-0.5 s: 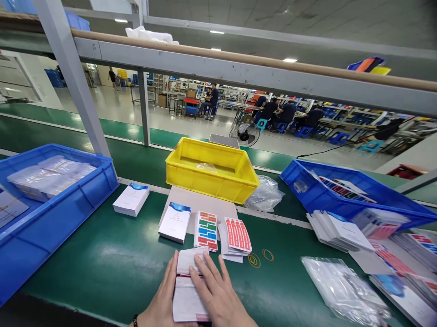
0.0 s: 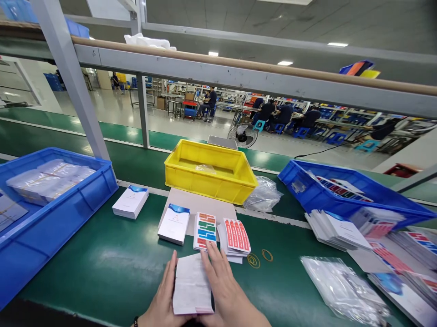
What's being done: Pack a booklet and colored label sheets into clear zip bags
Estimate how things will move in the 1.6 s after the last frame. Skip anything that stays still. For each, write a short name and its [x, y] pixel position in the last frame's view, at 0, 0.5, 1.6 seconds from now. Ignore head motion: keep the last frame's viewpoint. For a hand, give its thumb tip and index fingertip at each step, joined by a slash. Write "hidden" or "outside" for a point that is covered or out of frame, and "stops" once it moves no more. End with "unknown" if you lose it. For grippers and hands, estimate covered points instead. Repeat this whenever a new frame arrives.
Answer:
stack of colored label sheets with white backs: [192, 283] [191, 281] [213, 221]
left hand: [193, 312]/[171, 255] [186, 295]/[180, 255] [200, 252]/[204, 230]
right hand: [200, 309]/[202, 252] [194, 299]/[194, 261] [214, 229]/[212, 229]

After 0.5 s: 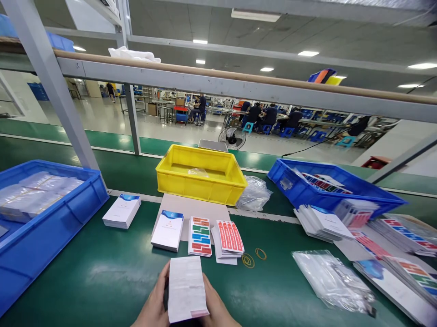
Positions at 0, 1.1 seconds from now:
stack of colored label sheets with white backs: [186, 288] [205, 224]
left hand: [181, 304]/[174, 262] [194, 257]/[196, 234]
right hand: [190, 307]/[189, 267] [207, 232]/[205, 233]

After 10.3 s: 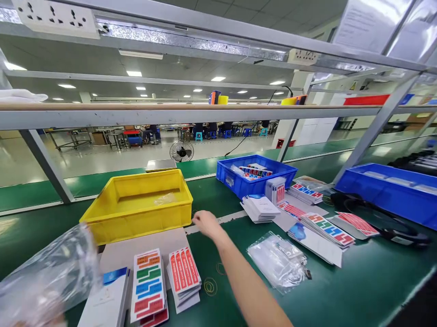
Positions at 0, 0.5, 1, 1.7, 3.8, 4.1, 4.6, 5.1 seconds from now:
bunch of crumpled clear plastic bags: hidden hidden [91, 194] [98, 226] [144, 212] [147, 230] [134, 273] [142, 293]
clear zip bag: [165, 198] [165, 198] [165, 198] [165, 198] [193, 194] [163, 212] [151, 249] [165, 256]
right hand: [190, 222]/[191, 226] [195, 213]/[196, 210] [191, 204]/[188, 196] [176, 231]/[178, 230] [203, 201]/[196, 191] [156, 266]/[144, 238] [157, 300]/[148, 282] [176, 252]/[178, 245]

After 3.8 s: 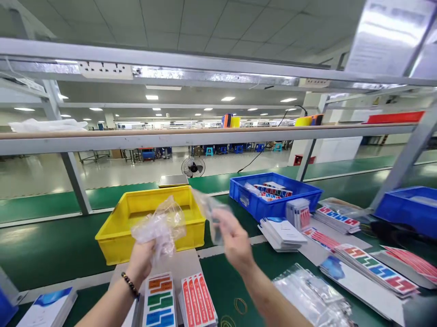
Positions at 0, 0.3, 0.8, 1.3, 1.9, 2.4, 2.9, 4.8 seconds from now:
bunch of crumpled clear plastic bags: [160, 229] [163, 249] [150, 297] [156, 322] [118, 294] [115, 295] [120, 298] hidden
clear zip bag: [212, 214] [181, 231] [169, 271] [183, 282] [212, 274] [235, 242] [205, 233] [228, 305]
left hand: [160, 238]/[156, 228] [162, 263]/[160, 243] [147, 303]/[145, 276] [150, 324]/[150, 294] [116, 309]/[118, 283] [111, 311]/[116, 287] outside/[106, 299] unknown
right hand: [221, 223]/[214, 212] [173, 292]/[162, 258] outside/[166, 310] [195, 278]/[196, 270] [237, 261]/[243, 263] [260, 254]/[263, 257] [217, 286]/[224, 296] outside

